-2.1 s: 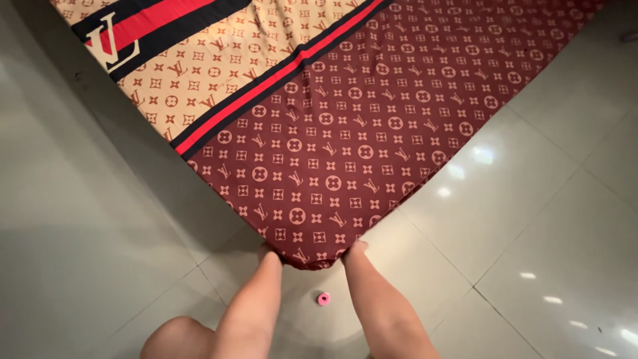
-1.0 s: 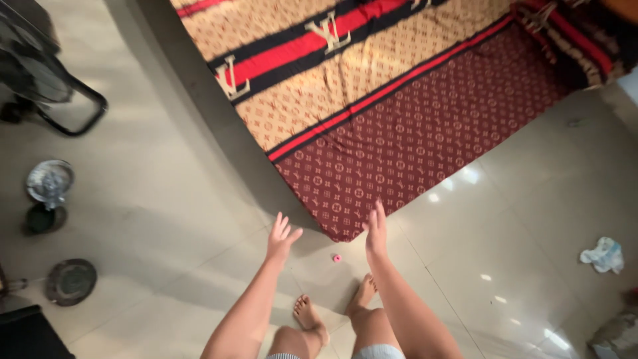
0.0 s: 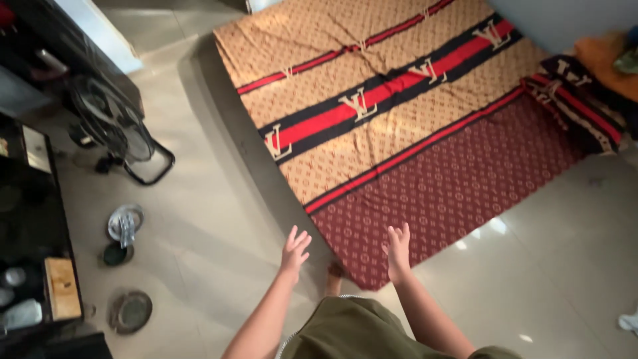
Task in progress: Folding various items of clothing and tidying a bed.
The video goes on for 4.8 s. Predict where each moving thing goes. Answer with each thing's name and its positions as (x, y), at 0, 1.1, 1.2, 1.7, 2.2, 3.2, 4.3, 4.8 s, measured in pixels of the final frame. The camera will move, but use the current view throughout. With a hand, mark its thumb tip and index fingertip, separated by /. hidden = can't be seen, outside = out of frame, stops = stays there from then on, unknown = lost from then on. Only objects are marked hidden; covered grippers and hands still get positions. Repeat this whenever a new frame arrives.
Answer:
tan and maroon monogram bed sheet: (389, 100) (389, 100) (389, 100) (389, 100) (389, 100) (304, 123) (357, 89) (344, 70)
left hand: (308, 237)/(294, 225) (232, 127)/(233, 120) (226, 119)/(227, 112) (229, 95)/(230, 92) (239, 115)/(240, 116) (257, 113)/(266, 122) (296, 87)/(294, 93) (277, 45)/(280, 54)
right hand: (391, 227)/(406, 222) (324, 146)/(351, 147) (319, 142)/(343, 144) (295, 118)/(311, 126) (259, 119)/(270, 129) (293, 171)/(299, 167) (315, 162)/(317, 169) (303, 88)/(316, 91)

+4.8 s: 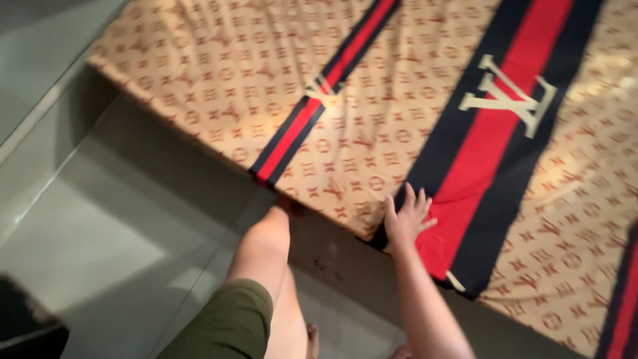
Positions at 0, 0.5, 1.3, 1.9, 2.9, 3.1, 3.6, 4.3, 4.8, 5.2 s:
tan and maroon monogram bed sheet: (439, 120) (395, 101) (341, 25) (290, 14) (334, 16) (362, 12) (397, 91) (444, 99) (467, 95) (481, 95)
left hand: (275, 145)/(283, 149) (220, 152)/(233, 154) (149, 111)/(180, 112) (107, 55)/(128, 61) (147, 104)/(149, 104) (148, 118)/(146, 117) (183, 90)/(173, 85) (333, 163)/(329, 161) (377, 198)/(374, 181) (403, 218)/(401, 206)
right hand: (390, 198)/(414, 186) (392, 216)/(403, 180) (292, 147)/(304, 122) (173, 84)/(176, 53) (186, 84)/(183, 57) (199, 108)/(195, 86) (356, 108)/(375, 94) (461, 261)/(489, 250) (489, 269)/(498, 262) (502, 280)/(504, 283)

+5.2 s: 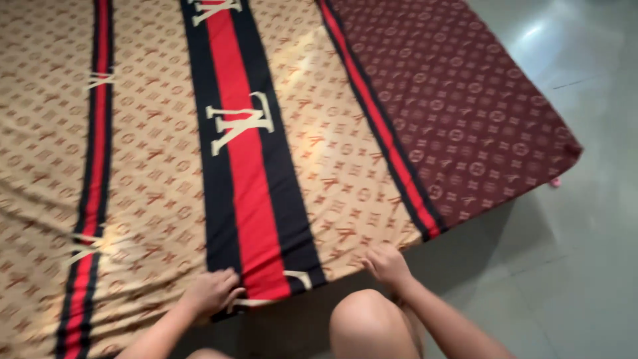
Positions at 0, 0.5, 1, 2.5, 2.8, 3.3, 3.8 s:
tan and maroon monogram bed sheet: (254, 130) (318, 102) (319, 105) (215, 61) stops
left hand: (246, 288)/(238, 278) (449, 217)/(425, 194) (464, 194)/(459, 194) (256, 132)/(230, 112) (53, 89)/(51, 67) unknown
right hand: (366, 255)/(371, 253) (529, 185)/(513, 186) (545, 170)/(525, 165) (423, 86)/(429, 61) outside unknown

